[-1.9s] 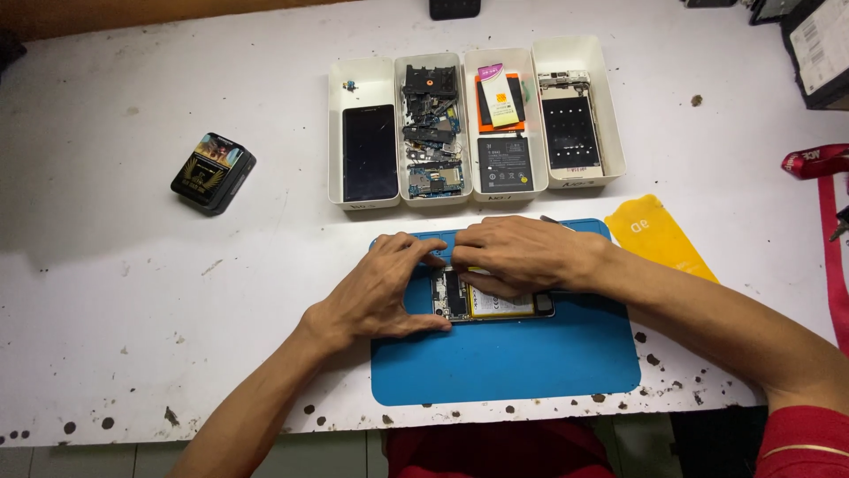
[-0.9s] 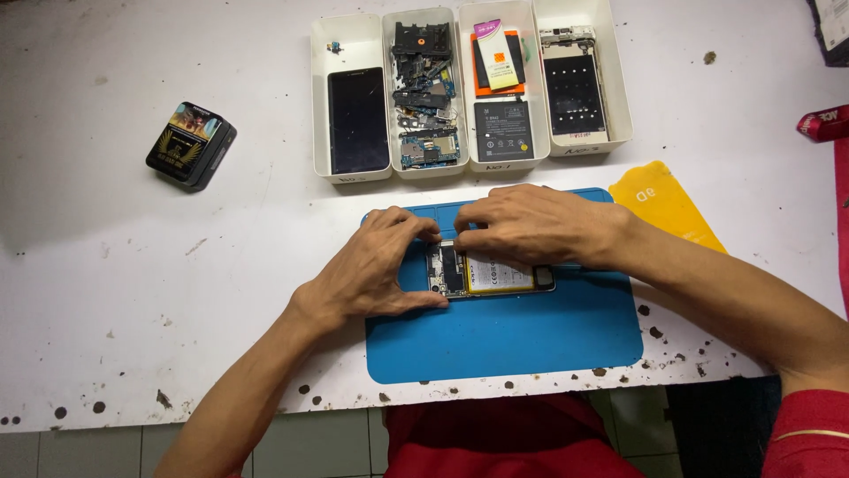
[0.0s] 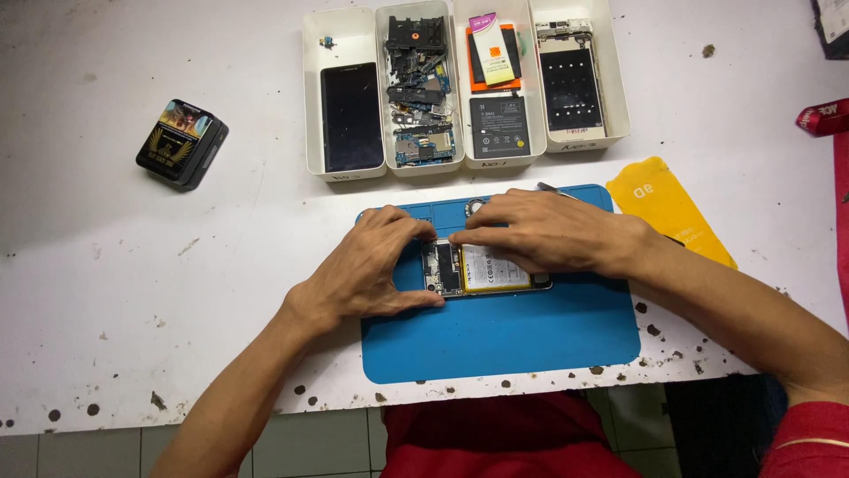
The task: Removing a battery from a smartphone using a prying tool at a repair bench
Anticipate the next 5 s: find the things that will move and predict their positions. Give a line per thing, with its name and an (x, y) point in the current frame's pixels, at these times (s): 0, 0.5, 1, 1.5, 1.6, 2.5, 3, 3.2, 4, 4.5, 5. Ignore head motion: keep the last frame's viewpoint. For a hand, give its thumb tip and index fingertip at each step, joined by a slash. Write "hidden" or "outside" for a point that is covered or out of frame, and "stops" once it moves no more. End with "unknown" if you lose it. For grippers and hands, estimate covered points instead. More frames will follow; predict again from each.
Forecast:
long metal prying tool: (552, 189) (576, 198) (599, 207) (606, 213) (605, 212) (601, 269) (603, 248) (604, 247) (607, 238) stops
left hand: (441, 304)/(435, 237) (443, 304)/(440, 238) (447, 301)/(462, 248) (465, 304)/(465, 230) (471, 305)/(471, 232) (471, 300)/(478, 252) (471, 302)/(478, 252) (472, 301)/(477, 246) (484, 297)/(483, 233) (485, 298)/(488, 230) (481, 288)/(534, 227)
right hand: (492, 248)/(466, 242) (506, 237)/(482, 225) (579, 226)/(563, 196) (600, 217)/(594, 200) (602, 210)/(593, 198) (576, 264)/(594, 283) (590, 260)/(569, 243) (585, 258)/(568, 247) (587, 254)/(576, 239) (582, 254)/(570, 243) (580, 250)/(567, 243)

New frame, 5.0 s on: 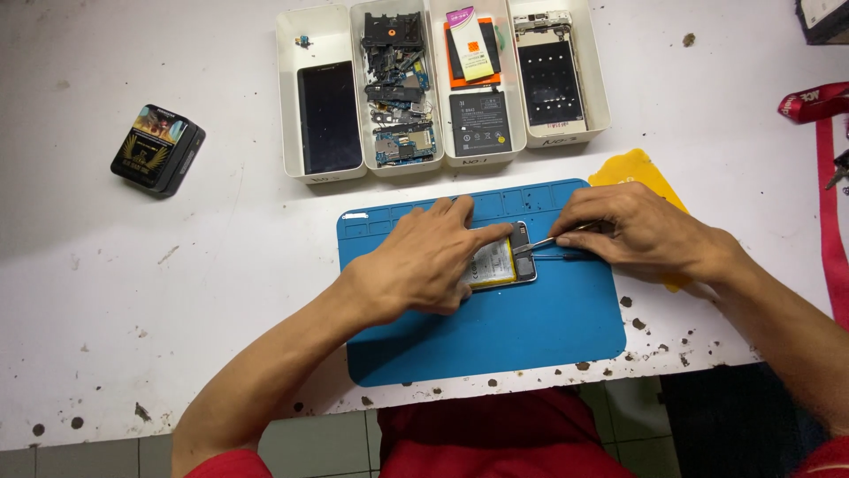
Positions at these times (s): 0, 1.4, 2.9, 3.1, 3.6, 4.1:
long metal prying tool: (586, 232) (588, 238) (544, 150) (545, 155) (562, 182) (554, 178)
left hand: (465, 287)/(516, 223) (460, 282)/(515, 233) (464, 296)/(472, 236) (466, 297)/(478, 224) (463, 289)/(468, 227) (461, 288)/(470, 236)
right hand: (563, 245)/(550, 238) (571, 255)/(561, 242) (528, 190)/(531, 196) (536, 192)/(519, 196) (542, 206)/(515, 193) (533, 203)/(525, 216)

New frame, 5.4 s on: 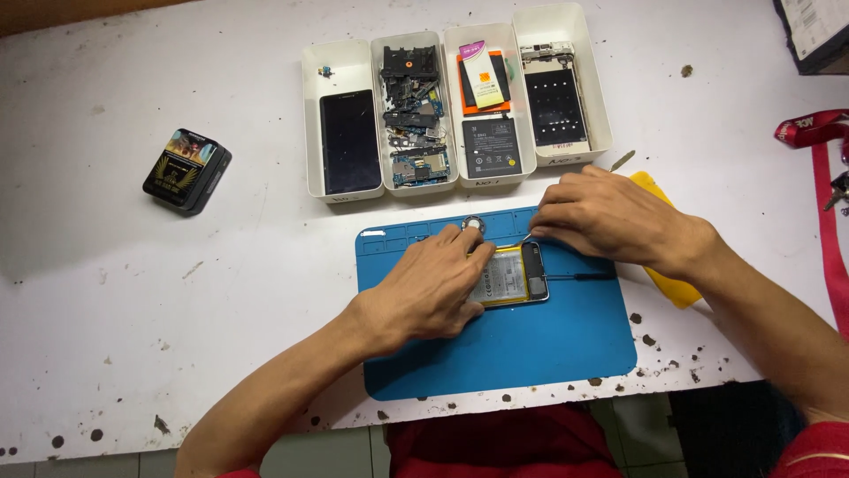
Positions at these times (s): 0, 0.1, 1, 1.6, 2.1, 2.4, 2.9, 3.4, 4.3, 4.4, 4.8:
silver phone battery with yellow edges: (500, 276) (500, 276) (500, 276) (500, 276) (500, 276) (500, 276) (500, 276) (500, 276) (493, 279) (494, 291) (490, 315)
long metal prying tool: (576, 199) (581, 202) (593, 246) (598, 254) (604, 256) (609, 254) (567, 212) (523, 198) (520, 201) (521, 208) (537, 225)
left hand: (475, 307)/(486, 257) (475, 306)/(486, 256) (481, 308)/(486, 254) (481, 310)/(486, 254) (480, 307)/(485, 256) (480, 305)/(485, 257) (481, 308)/(487, 257) (472, 312)/(484, 241) (457, 312)/(461, 249) (460, 315)/(460, 257) (452, 309)/(459, 256)
right hand: (536, 232)/(539, 229) (540, 233)/(543, 232) (554, 273)/(544, 257) (555, 277)/(543, 262) (569, 278)/(544, 265) (573, 277)/(546, 261) (546, 235)/(521, 229) (509, 231)/(514, 247) (506, 243)/(500, 260) (516, 271)/(489, 267) (528, 268)/(489, 256)

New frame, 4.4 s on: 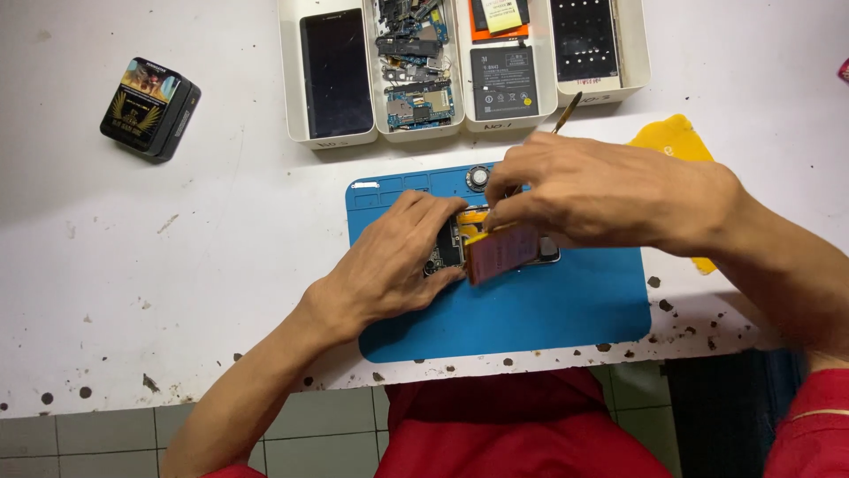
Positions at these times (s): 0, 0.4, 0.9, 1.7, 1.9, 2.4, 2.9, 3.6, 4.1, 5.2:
silver phone battery with yellow edges: (501, 252) (495, 278) (494, 275) (498, 238) stops
long metal prying tool: (537, 157) (554, 177) (569, 243) (567, 228) (568, 228) (569, 225) (591, 175) (617, 199) (627, 205) (632, 220)
left hand: (462, 277)/(464, 212) (453, 270)/(463, 212) (449, 268)/(463, 207) (462, 277)/(469, 200) (469, 275)/(474, 208) (431, 215)/(446, 194) (429, 200)/(420, 198) (381, 196)/(421, 172) (433, 213)/(450, 177) (388, 176)/(383, 172)
right hand: (527, 229)/(497, 224) (540, 226)/(496, 212) (511, 301)/(490, 240) (511, 269)/(506, 208) (510, 267)/(507, 206) (508, 273)/(506, 209) (572, 191)/(551, 163) (602, 186)/(585, 135) (614, 183)/(591, 133) (608, 193)/(587, 154)

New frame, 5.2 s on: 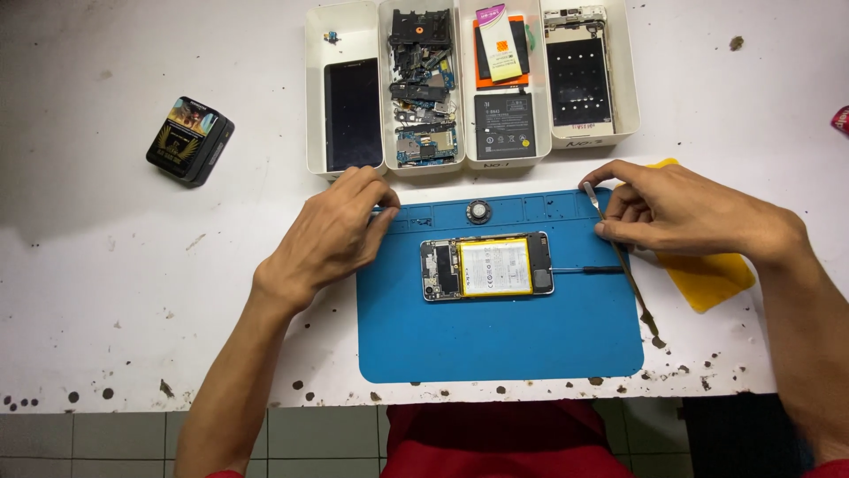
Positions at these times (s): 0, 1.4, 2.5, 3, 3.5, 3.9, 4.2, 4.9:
long metal prying tool: (621, 259) (621, 251) (427, 302) (410, 294) (401, 337) stops
small black-handled screwdriver: (589, 270) (589, 270) (589, 270) (586, 247) hidden hidden hidden hidden
left hand: (393, 209)/(388, 205) (377, 218)/(373, 201) (421, 315)/(420, 303) (409, 305)/(400, 292) (460, 303)/(462, 254) (467, 298)/(465, 244) (463, 296)/(461, 241) (462, 292)/(463, 243)
right hand: (600, 232)/(582, 193) (603, 220)/(592, 193) (581, 282)/(574, 251) (593, 259)/(587, 254) (526, 301)/(513, 239) (525, 300)/(514, 239) (525, 299)/(512, 238) (519, 289)/(514, 242)

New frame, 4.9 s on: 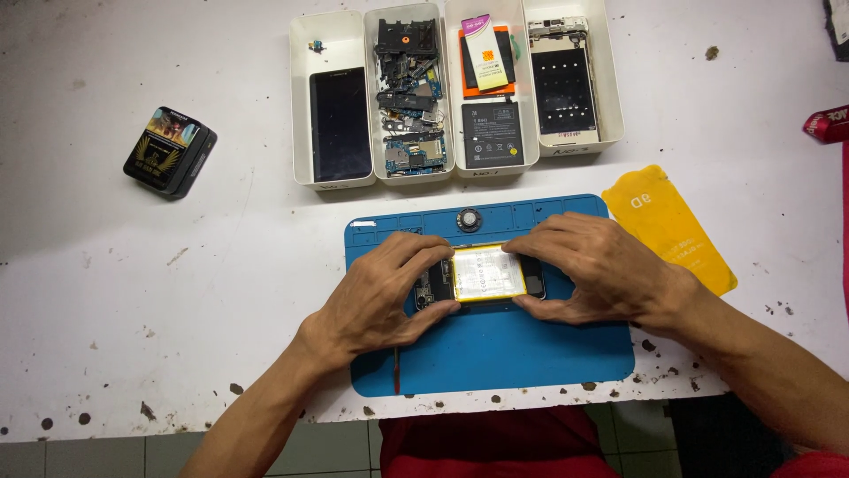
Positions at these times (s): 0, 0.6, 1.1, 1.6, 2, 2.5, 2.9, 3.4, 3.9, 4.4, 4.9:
silver phone battery with yellow edges: (488, 272) (488, 272) (490, 271) (491, 271) (490, 271) (489, 266) (490, 263) (491, 249) (489, 240) (486, 246) (484, 252)
left hand: (454, 302)/(455, 252) (433, 266)/(432, 251) (467, 302)/(468, 281) (466, 298)/(463, 280) (465, 297)/(462, 281) (461, 289)/(454, 284) (465, 282)/(462, 270) (449, 251)/(463, 246) (452, 253)/(464, 239) (452, 260)/(457, 211) (444, 250)/(454, 223)
right hand: (512, 297)/(506, 250) (512, 296)/(506, 251) (512, 294)/(507, 248) (509, 292)/(502, 260) (508, 293)/(502, 262) (513, 285)/(509, 264) (515, 267)/(502, 253) (512, 253)/(501, 243) (518, 241)/(508, 227) (516, 249)/(503, 208) (515, 248)/(500, 215)

